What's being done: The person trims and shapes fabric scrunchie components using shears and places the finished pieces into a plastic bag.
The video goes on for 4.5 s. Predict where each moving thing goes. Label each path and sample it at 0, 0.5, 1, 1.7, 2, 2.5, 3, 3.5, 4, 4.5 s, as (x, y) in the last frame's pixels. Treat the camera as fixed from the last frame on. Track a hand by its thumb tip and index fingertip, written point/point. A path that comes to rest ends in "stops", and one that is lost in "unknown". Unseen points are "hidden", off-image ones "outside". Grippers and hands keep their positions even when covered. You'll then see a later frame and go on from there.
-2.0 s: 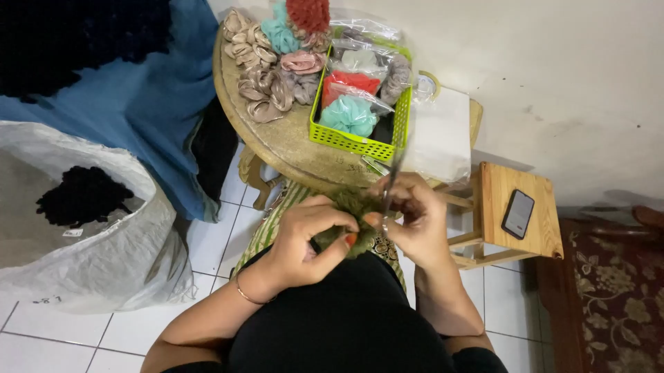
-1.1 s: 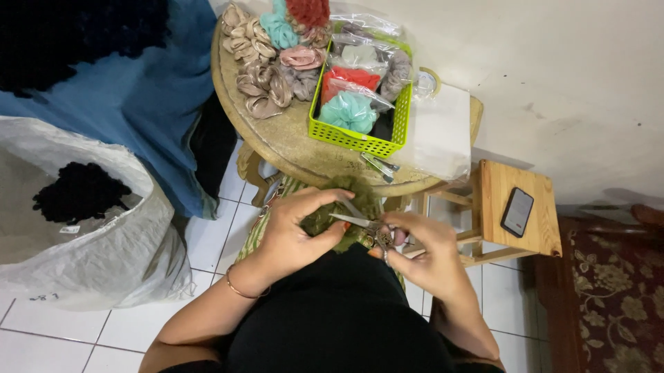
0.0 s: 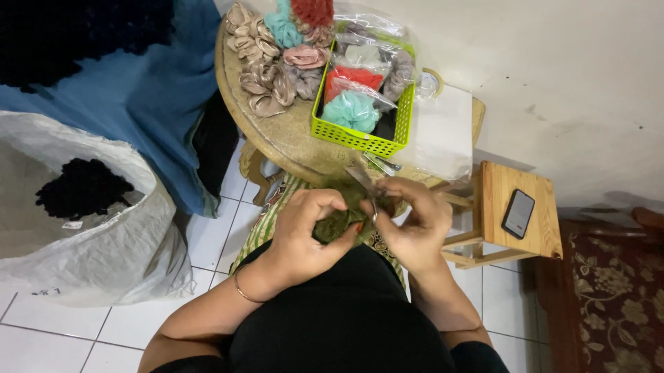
olive green ruffled scrunchie: (348, 210) (351, 204) (355, 209) (356, 207) (355, 202) (344, 182) (357, 196) (361, 205) (360, 210) (357, 211)
metal scissors: (369, 191) (396, 186) (394, 188) (412, 173) (397, 179) (380, 207) (430, 168) (419, 171) (427, 166) (408, 183)
left hand: (356, 226)/(343, 206) (357, 224)/(351, 210) (356, 222)/(332, 229) (359, 226)/(343, 224) (352, 218)/(372, 213) (341, 202)/(353, 192) (353, 218)/(360, 219) (354, 228)/(358, 225) (357, 225)/(349, 213) (360, 219)/(345, 221)
right hand: (362, 202)/(385, 179) (373, 197)/(395, 179) (370, 206)/(389, 188) (378, 203)/(400, 186) (371, 198)/(390, 179) (374, 225)/(391, 211) (382, 198)/(400, 176) (380, 201)/(400, 183) (381, 196)/(399, 181) (375, 208)/(393, 192)

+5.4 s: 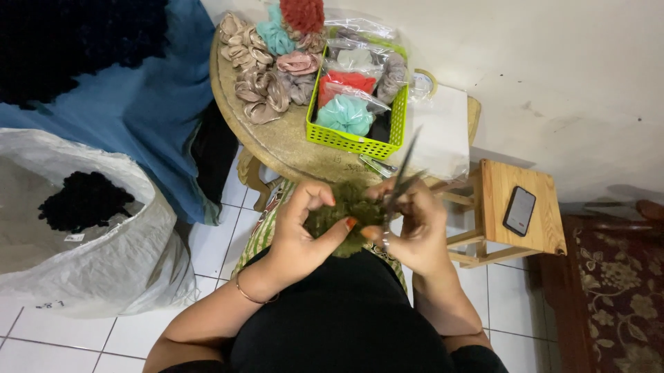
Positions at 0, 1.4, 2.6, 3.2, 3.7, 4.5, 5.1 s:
metal scissors: (396, 191) (389, 214) (381, 224) (390, 194) (401, 190) (390, 210) (413, 227)
left hand: (350, 216)/(329, 204) (360, 230)/(350, 231) (343, 218)/(358, 193) (346, 223)/(360, 219) (355, 231)/(336, 230) (352, 229)/(337, 206) (349, 233)/(343, 196)
right hand: (355, 227)/(378, 189) (359, 228)/(383, 200) (373, 243)/(390, 220) (362, 220)/(386, 189) (362, 216)/(384, 202) (370, 213)/(395, 198) (384, 250)/(408, 220)

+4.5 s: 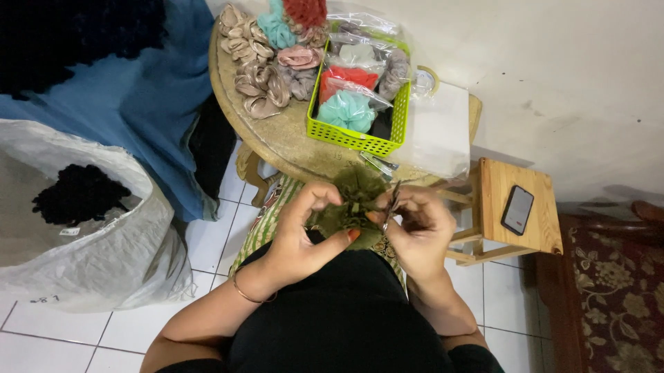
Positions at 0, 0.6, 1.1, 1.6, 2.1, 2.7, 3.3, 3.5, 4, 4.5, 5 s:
olive green ruffled scrunchie: (350, 207) (352, 206) (353, 211) (354, 209) (355, 208) (356, 212) (355, 208) (356, 202) (346, 199) (337, 199) (311, 159)
metal scissors: (391, 208) (409, 227) (376, 223) (373, 222) (376, 219) (376, 221) (376, 206) (436, 178) (386, 192) (375, 178) (361, 112)
left hand: (353, 227)/(338, 204) (350, 231)/(345, 194) (349, 238)/(347, 201) (353, 239)/(351, 202) (352, 237)/(352, 200) (355, 239)/(352, 197) (361, 223)/(364, 196) (356, 232)/(338, 200) (350, 213)/(334, 157) (355, 230)/(331, 154) (306, 164)/(301, 127)
right hand: (371, 211)/(397, 197) (385, 249)/(410, 219) (385, 247)/(400, 220) (387, 244)/(399, 219) (389, 238)/(398, 221) (383, 242)/(394, 226) (359, 223)/(388, 192) (378, 195)/(402, 185) (348, 219)/(381, 164) (353, 203)/(378, 167) (368, 162)/(371, 142)

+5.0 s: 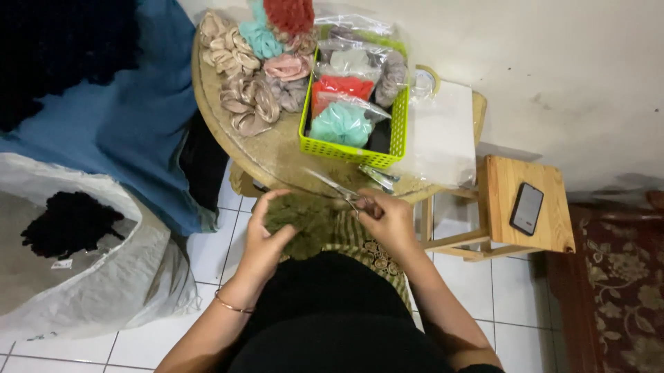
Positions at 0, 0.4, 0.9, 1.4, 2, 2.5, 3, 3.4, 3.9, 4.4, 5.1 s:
olive green ruffled scrunchie: (300, 222) (295, 210) (279, 201) (310, 213) (320, 219) (343, 197) (324, 222) (324, 227) (383, 238) (336, 256) (364, 222)
metal scissors: (344, 193) (317, 170) (328, 178) (328, 178) hidden hidden hidden hidden hidden hidden hidden
clear plastic bag: hidden hidden hidden (424, 160) (424, 159) (346, 136) (333, 153) (328, 154) (276, 178) (283, 181) (285, 180)
left hand: (295, 227)/(287, 189) (296, 207)/(287, 181) (280, 194)/(267, 174) (313, 209)/(302, 189) (312, 224)/(331, 194) (358, 167)/(365, 164) (321, 191)/(324, 195) (319, 195)/(315, 203) (275, 187)/(270, 189) (321, 222)/(323, 229) (318, 205)/(329, 196)
right hand: (359, 212)/(361, 192) (340, 197)/(340, 187) (396, 185)/(395, 178) (408, 182)/(409, 182) (451, 145)/(447, 144) (381, 146)/(376, 147) (312, 236)/(317, 202) (332, 240)/(332, 213) (416, 250)/(386, 186) (339, 269)/(322, 217) (375, 219)/(362, 202)

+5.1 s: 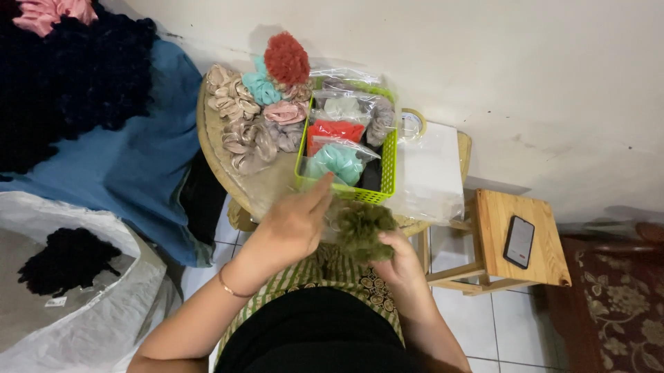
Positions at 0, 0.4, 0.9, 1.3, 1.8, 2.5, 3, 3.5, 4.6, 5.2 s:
olive green ruffled scrunchie: (364, 230) (374, 225) (337, 220) (333, 224) (337, 217) (367, 209) (338, 229) (349, 216) (334, 219) (328, 207)
clear plastic bag: (285, 186) (296, 200) (313, 211) (320, 211) (329, 216) (342, 206) (332, 222) (317, 201) (327, 213) (325, 213)
left hand: (317, 211)/(329, 203) (327, 233)/(339, 190) (357, 233)/(365, 214) (363, 251)/(371, 225) (374, 279)/(407, 251) (283, 203)/(287, 201) (291, 197)/(312, 190) (279, 231)/(283, 172) (330, 226)/(321, 180) (365, 272)/(344, 220)
right hand: (375, 228)/(362, 210) (373, 239)/(380, 215) (351, 241)/(355, 236) (357, 243)/(358, 228) (343, 227)/(346, 204) (378, 217)/(386, 188) (330, 263)/(343, 219) (344, 229)/(360, 183) (336, 251)/(335, 236) (323, 244)/(335, 208)

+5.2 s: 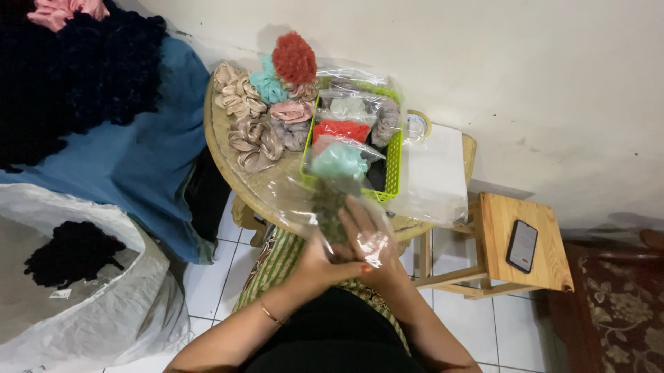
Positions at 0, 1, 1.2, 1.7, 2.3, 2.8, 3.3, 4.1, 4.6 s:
olive green ruffled scrunchie: (335, 207) (344, 205) (340, 202) (346, 206) (353, 207) (343, 200) (342, 228) (346, 227) (354, 228)
clear plastic bag: (332, 212) (342, 212) (343, 209) (349, 211) (353, 215) (348, 211) (347, 226) (354, 233) (358, 227)
left hand: (371, 272)/(351, 220) (313, 210)/(326, 176) (328, 212)/(348, 193) (338, 218)/(352, 211) (337, 218)/(350, 201) (330, 222)/(345, 215) (319, 216)/(337, 205) (341, 235)/(346, 196) (344, 233)/(354, 210)
right hand: (330, 243)/(342, 208) (336, 237)/(341, 205) (335, 232)/(341, 198) (337, 227)/(355, 202) (343, 241)/(349, 215) (349, 231)/(355, 205) (367, 249)/(346, 228) (365, 256)/(343, 239) (359, 242)/(376, 207)

